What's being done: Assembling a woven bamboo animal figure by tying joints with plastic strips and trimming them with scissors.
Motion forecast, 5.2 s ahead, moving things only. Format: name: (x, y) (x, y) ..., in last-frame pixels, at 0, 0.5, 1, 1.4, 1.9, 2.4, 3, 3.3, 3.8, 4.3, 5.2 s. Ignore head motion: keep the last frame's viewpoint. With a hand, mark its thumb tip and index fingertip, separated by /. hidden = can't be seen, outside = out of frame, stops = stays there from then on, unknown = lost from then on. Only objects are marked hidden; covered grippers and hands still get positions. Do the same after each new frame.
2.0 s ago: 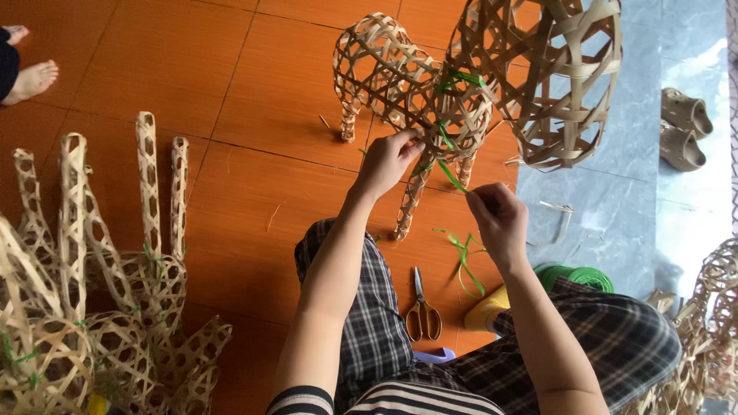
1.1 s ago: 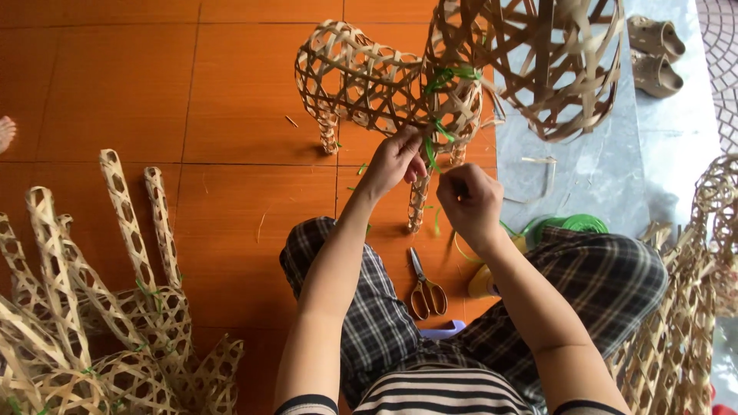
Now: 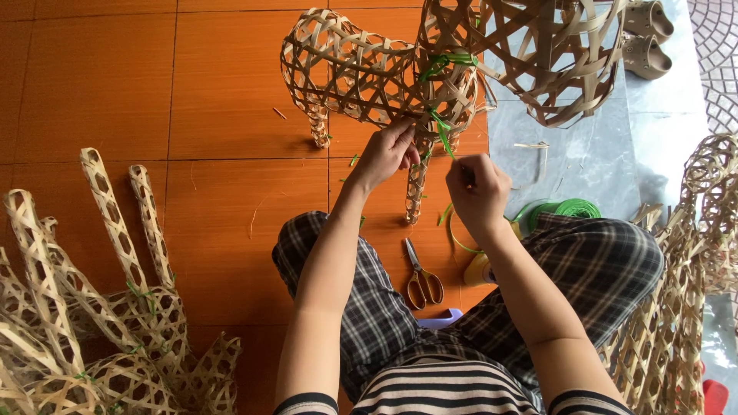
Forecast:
woven bamboo animal figure: (443, 69) (444, 74) (442, 78) (437, 87) (443, 86) (435, 86) (444, 83) (442, 80) (448, 77) (450, 85) (456, 77)
green plastic strip: (445, 143) (444, 130) (465, 200) (472, 205) (479, 190) (444, 185) (440, 187) (414, 194) (430, 197) (406, 192) (431, 185)
left hand: (414, 128)/(424, 124) (415, 135)/(426, 121) (415, 138)/(425, 128) (411, 142)/(416, 139) (395, 155)/(401, 155) (428, 152)/(431, 151) (439, 161)/(441, 154) (434, 156)/(430, 157) (435, 141)/(425, 142) (410, 138)/(408, 150) (449, 145)/(440, 144)
right hand: (458, 162)/(458, 168) (447, 135)/(446, 125) (443, 138)/(441, 145) (446, 138)/(445, 163) (455, 145)/(455, 161) (458, 160)/(458, 120) (453, 145)/(438, 136) (441, 154)/(442, 161) (444, 143)/(428, 138) (458, 139)/(464, 145) (466, 153)/(457, 145)

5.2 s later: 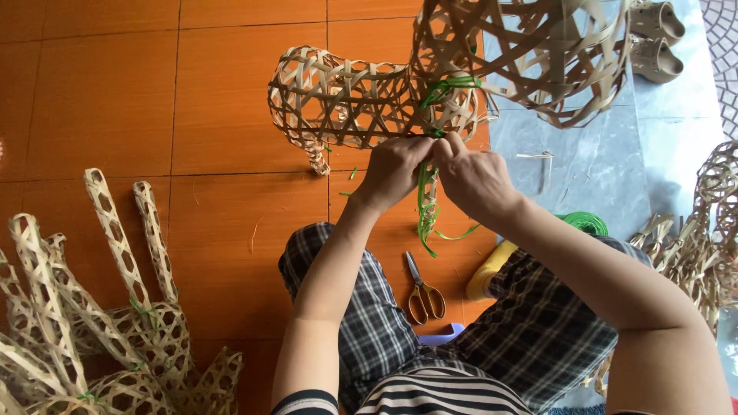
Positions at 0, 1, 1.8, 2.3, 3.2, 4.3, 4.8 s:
woven bamboo animal figure: (445, 90) (429, 75) (426, 78) (424, 77) (424, 75) (423, 70) (429, 65)
left hand: (440, 157)/(431, 156) (427, 142)/(432, 133) (422, 131)/(410, 121) (424, 141)/(406, 116) (427, 138)/(417, 116) (412, 138)/(415, 139) (417, 141)/(421, 138)
right hand: (457, 164)/(448, 157) (435, 152)/(416, 134) (436, 132)/(437, 141) (432, 132)/(430, 135) (432, 130)/(436, 137) (450, 106)/(452, 122) (449, 140)/(465, 153)

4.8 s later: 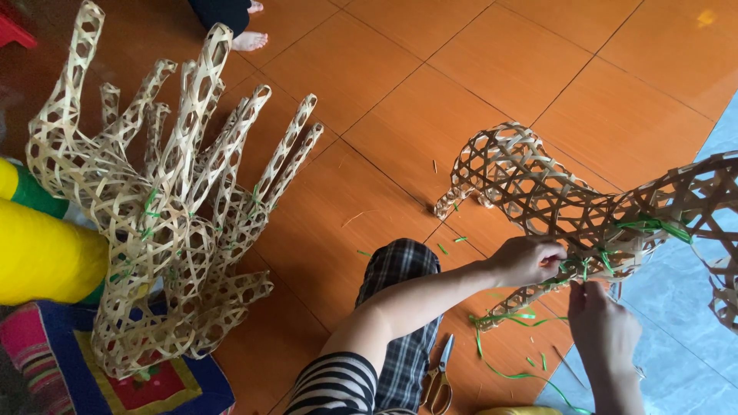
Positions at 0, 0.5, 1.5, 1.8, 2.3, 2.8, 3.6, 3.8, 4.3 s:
green plastic strip: (519, 317) (516, 321) (515, 320) (512, 318) (508, 318) (505, 318) (482, 318) (479, 313) (476, 321)
left hand: (554, 262)/(560, 262) (578, 277)/(554, 276) (572, 268)/(567, 270) (570, 262)/(563, 265) (568, 265)/(562, 266) (563, 264)/(565, 261) stops
right hand: (582, 284)/(587, 304) (562, 287)/(568, 298) (538, 295)/(547, 305) (535, 296)/(544, 296) (534, 300)/(545, 304) (533, 298)/(543, 299) (531, 299)/(538, 292) stops

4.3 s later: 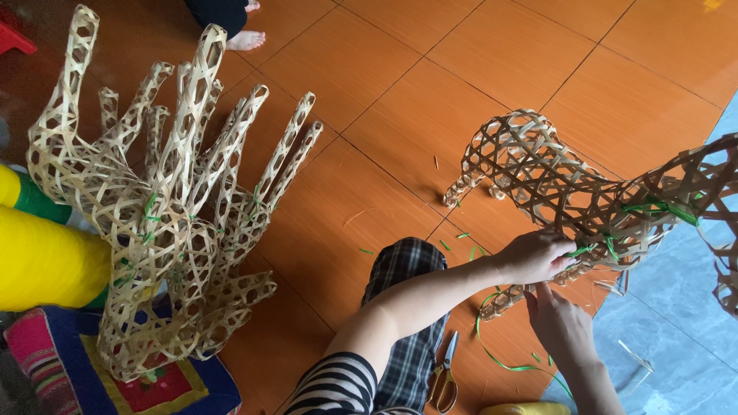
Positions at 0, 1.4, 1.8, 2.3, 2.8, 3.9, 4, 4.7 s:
woven bamboo animal figure: (620, 207) (621, 205) (620, 203) (622, 200) (623, 205) (633, 204) (634, 202) (619, 210)
yellow-handled scissors: (445, 373) (445, 373) (445, 373) (445, 373) (443, 364) (505, 335) (526, 354) (637, 325)
green plastic strip: (479, 317) (480, 315) (476, 315) (474, 316) (475, 312) (486, 310) (487, 310) (507, 305)
left hand: (566, 258)/(569, 254) (567, 256)/(570, 252) (566, 252)/(570, 250) (564, 253)/(565, 249) (562, 255)/(557, 258) (571, 250)/(573, 252) (582, 253)/(578, 253) (552, 250)/(550, 256)
right hand: (532, 295)/(538, 284) (527, 301)/(534, 287) (524, 300)/(531, 283) (448, 366)/(458, 368) (430, 377)/(427, 374) (496, 345)/(500, 339) (512, 359)/(511, 344) (593, 340)/(571, 328)

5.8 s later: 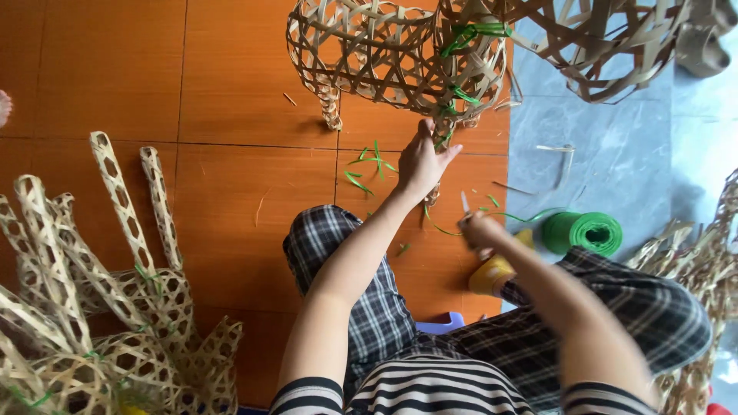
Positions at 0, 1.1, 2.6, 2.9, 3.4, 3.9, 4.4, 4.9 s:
woven bamboo animal figure: (467, 44) (464, 71) (499, 37) (493, 67) (490, 61) (486, 66) (483, 67) (486, 75)
yellow-handled scissors: (473, 225) (427, 264) stops
left hand: (458, 144)/(438, 132) (407, 143)/(401, 110) (407, 127)/(407, 119) (412, 128)/(414, 124) (429, 99)/(424, 86) (441, 95)/(455, 93) (444, 99)/(457, 88) (450, 92)/(437, 123)
right hand: (476, 234)/(475, 227) (455, 162)/(479, 154) (446, 151)/(460, 137) (417, 158)/(428, 144) (414, 155)/(424, 137) (414, 159)/(424, 146) stops

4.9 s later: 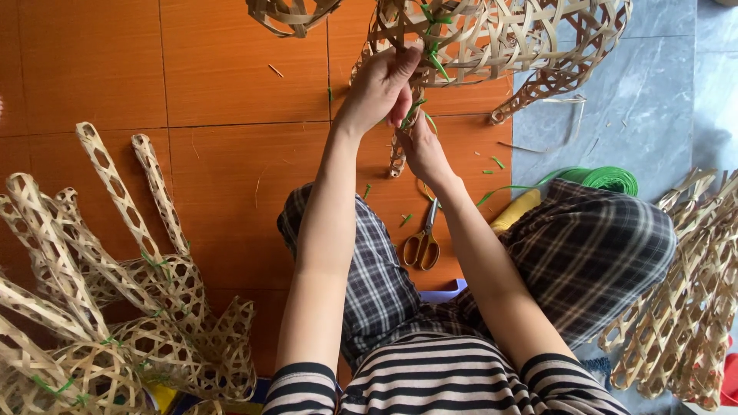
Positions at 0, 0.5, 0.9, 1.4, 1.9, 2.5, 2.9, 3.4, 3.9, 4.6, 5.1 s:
woven bamboo animal figure: (452, 29) (453, 23) (456, 12) (453, 22) (447, 7) (447, 7) (447, 7) (447, 7) (447, 7) (447, 7) (468, 27)
green plastic strip: (429, 120) (429, 120) (429, 120) (429, 120) (432, 130) (424, 150) (433, 143) (437, 197) (473, 147) (468, 187) (468, 187)
left hand: (413, 54)/(408, 91) (403, 62)/(402, 57) (418, 32)/(434, 14) (420, 30)/(428, 23) (383, 116)/(376, 107) (393, 135)/(379, 135) (418, 143)/(402, 152) (454, 155)/(462, 153) (457, 131)/(466, 131) (409, 128)/(396, 115) (417, 118)/(407, 106)
right hand: (399, 134)/(405, 119) (399, 136)/(407, 109) (400, 136)/(402, 113) (396, 135)/(400, 107) (411, 175)/(417, 156) (414, 188)/(424, 193) (430, 162)/(427, 167) (460, 148)/(444, 134) (502, 114)/(505, 99) (485, 162)/(491, 137) (457, 157)/(466, 147)

